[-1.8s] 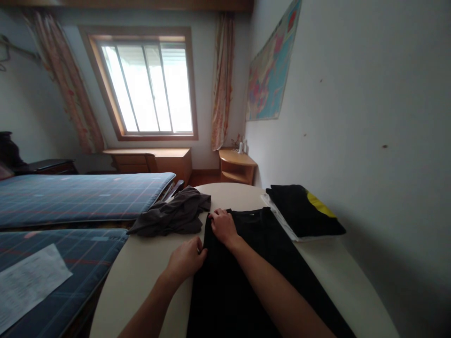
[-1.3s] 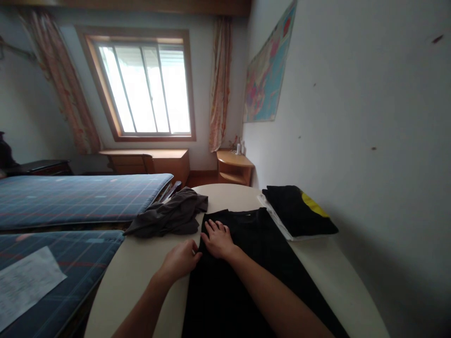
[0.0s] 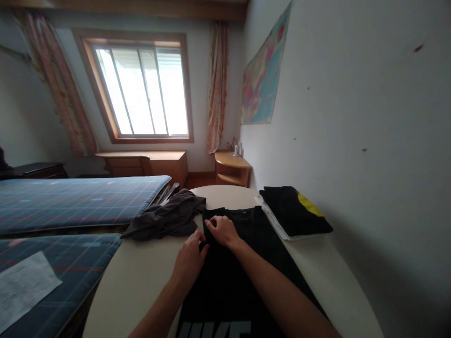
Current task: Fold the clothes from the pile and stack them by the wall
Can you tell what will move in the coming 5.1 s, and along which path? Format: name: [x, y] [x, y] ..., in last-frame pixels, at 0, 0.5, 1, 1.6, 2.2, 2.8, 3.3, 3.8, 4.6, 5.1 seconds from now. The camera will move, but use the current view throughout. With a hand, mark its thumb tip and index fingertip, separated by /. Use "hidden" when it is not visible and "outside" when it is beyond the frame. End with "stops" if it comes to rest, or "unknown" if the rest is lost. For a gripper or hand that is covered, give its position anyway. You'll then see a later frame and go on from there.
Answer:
black T-shirt with grey logo: [236, 280] [249, 277] [258, 282] [244, 264] [241, 263] [249, 264] [246, 270] stops
left hand: [204, 246]/[205, 242] [225, 256]/[228, 253] [240, 274]/[242, 257] [223, 252]/[221, 255] [210, 267]/[212, 260] [236, 283]/[241, 279] [229, 292]/[234, 258] [230, 282]/[232, 251] [252, 337]/[261, 316] [255, 334]/outside
right hand: [205, 221]/[209, 223] [226, 222]/[226, 210] [239, 246]/[237, 234] [232, 223]/[233, 214] [237, 227]/[236, 217] [242, 266]/[234, 264] [248, 262]/[239, 259] [240, 248]/[241, 235] [249, 252]/[244, 249] [250, 258]/[244, 251]

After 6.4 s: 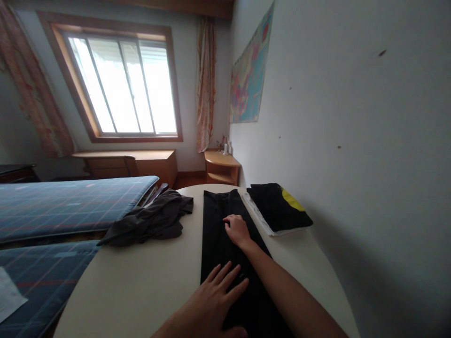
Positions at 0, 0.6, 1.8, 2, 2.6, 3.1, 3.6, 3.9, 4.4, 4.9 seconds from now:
black T-shirt with grey logo: [231, 255] [232, 258] [228, 255] [226, 245] [224, 237] [226, 246] stops
left hand: outside/[251, 282] [226, 314]/[240, 272] [222, 299]/[235, 268] [221, 287]/[228, 257] [223, 285]/[225, 260] [216, 311]/[223, 306] [215, 315]/[225, 303] [216, 302]/[219, 304] [185, 316]/[213, 301] [184, 304]/[208, 290]
right hand: [227, 223]/[223, 220] [227, 238]/[227, 225] [224, 229]/[225, 224] [227, 245]/[230, 232] [227, 270]/[226, 248] [242, 318]/[231, 298] [244, 326]/[236, 312] [237, 319]/[231, 302] [244, 302]/[235, 294] [287, 316]/[258, 295]

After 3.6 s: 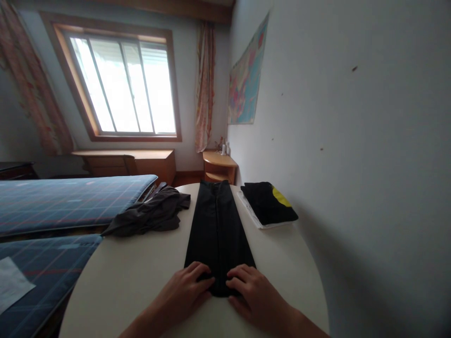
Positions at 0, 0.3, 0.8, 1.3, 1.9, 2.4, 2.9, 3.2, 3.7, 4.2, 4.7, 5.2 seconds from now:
black T-shirt with grey logo: [218, 235] [219, 235] [219, 234] [219, 236] [217, 233] [217, 230] [215, 234] [214, 260] [216, 270] [215, 273] [218, 272] [215, 250]
left hand: [207, 292]/[216, 283] [208, 282]/[211, 283] [181, 292]/[205, 280] [180, 283]/[201, 272] [195, 230]/[197, 230] [190, 223]/[190, 221] [187, 258]/[182, 265] [177, 304]/[174, 297] [188, 267]/[190, 257] [188, 302]/[195, 284] [196, 271]/[204, 262] [200, 201]/[205, 196]
right hand: [231, 299]/[225, 289] [226, 295]/[221, 282] [232, 280]/[224, 274] [268, 292]/[245, 276] [245, 226]/[242, 229] [234, 234]/[237, 215] [237, 278]/[229, 268] [244, 318]/[238, 316] [236, 265]/[235, 255] [241, 301]/[232, 282] [235, 263]/[227, 253] [225, 199]/[221, 194]

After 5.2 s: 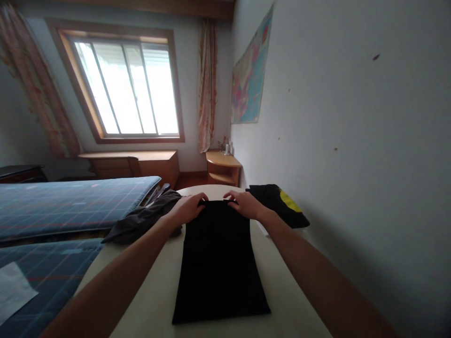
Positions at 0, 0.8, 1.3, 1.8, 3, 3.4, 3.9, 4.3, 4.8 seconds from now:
black T-shirt with grey logo: [219, 261] [223, 292] [225, 293] [213, 283] [223, 297] [224, 294] [222, 288] [223, 264] [225, 290]
left hand: [203, 207]/[208, 202] [199, 262]/[204, 251] [199, 246]/[200, 243] [199, 234]/[201, 225] [208, 260]/[210, 243] [196, 256]/[194, 243] [194, 241]/[196, 234] [195, 220]/[196, 215] [182, 294]/[190, 283]
right hand: [230, 204]/[225, 199] [236, 275]/[230, 261] [242, 245]/[241, 242] [204, 318]/[203, 268] [227, 275]/[224, 250] [237, 250]/[236, 237] [239, 238]/[243, 233] [241, 217]/[246, 211] [261, 278]/[266, 267]

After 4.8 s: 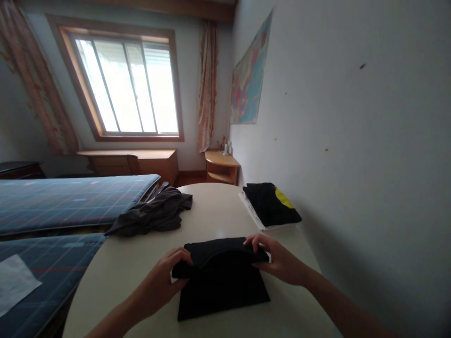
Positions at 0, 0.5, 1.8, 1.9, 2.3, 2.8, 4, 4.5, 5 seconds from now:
black T-shirt with grey logo: [221, 274] [222, 283] [225, 261] [225, 261] [223, 268] [224, 271] [226, 270] [232, 266] [238, 244]
left hand: [182, 278]/[189, 269] [181, 324]/[197, 310] [188, 251]/[196, 247] [188, 251]/[195, 248] [196, 249]/[205, 241] [212, 268]/[214, 245] [208, 269]/[212, 253] [213, 266]/[220, 250] [210, 258]/[210, 242]
right hand: [254, 264]/[258, 255] [268, 295]/[238, 270] [219, 290]/[207, 281] [213, 299]/[206, 285] [212, 265]/[213, 236] [218, 262]/[222, 241] [236, 246]/[241, 251] [240, 241]/[245, 242] [243, 224]/[244, 215]

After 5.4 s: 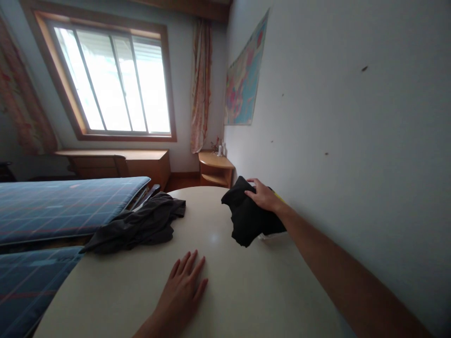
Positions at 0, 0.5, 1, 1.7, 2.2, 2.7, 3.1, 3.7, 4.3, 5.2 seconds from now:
black T-shirt with grey logo: [250, 212] [269, 207] stops
dark grey garment: [138, 226] [138, 226] [138, 226] [138, 226] [145, 229] [189, 245] [192, 246] [200, 244] [219, 256] [204, 286]
left hand: [204, 279]/[205, 259] [204, 280]/[205, 259] [203, 280]/[204, 259] [185, 246]/[185, 231] [175, 242]/[177, 239] [206, 269]/[210, 246] [191, 248]/[191, 240] [161, 229]/[163, 231] [170, 239]/[173, 231] [185, 248]/[183, 257]
right hand: [246, 192]/[247, 182] [273, 192]/[274, 187] [257, 199]/[263, 193] [224, 239]/[227, 229] [223, 248]/[223, 233] [222, 248]/[219, 245] [228, 234]/[228, 227] [237, 226]/[237, 224] [250, 221]/[248, 217] [222, 261]/[221, 253]

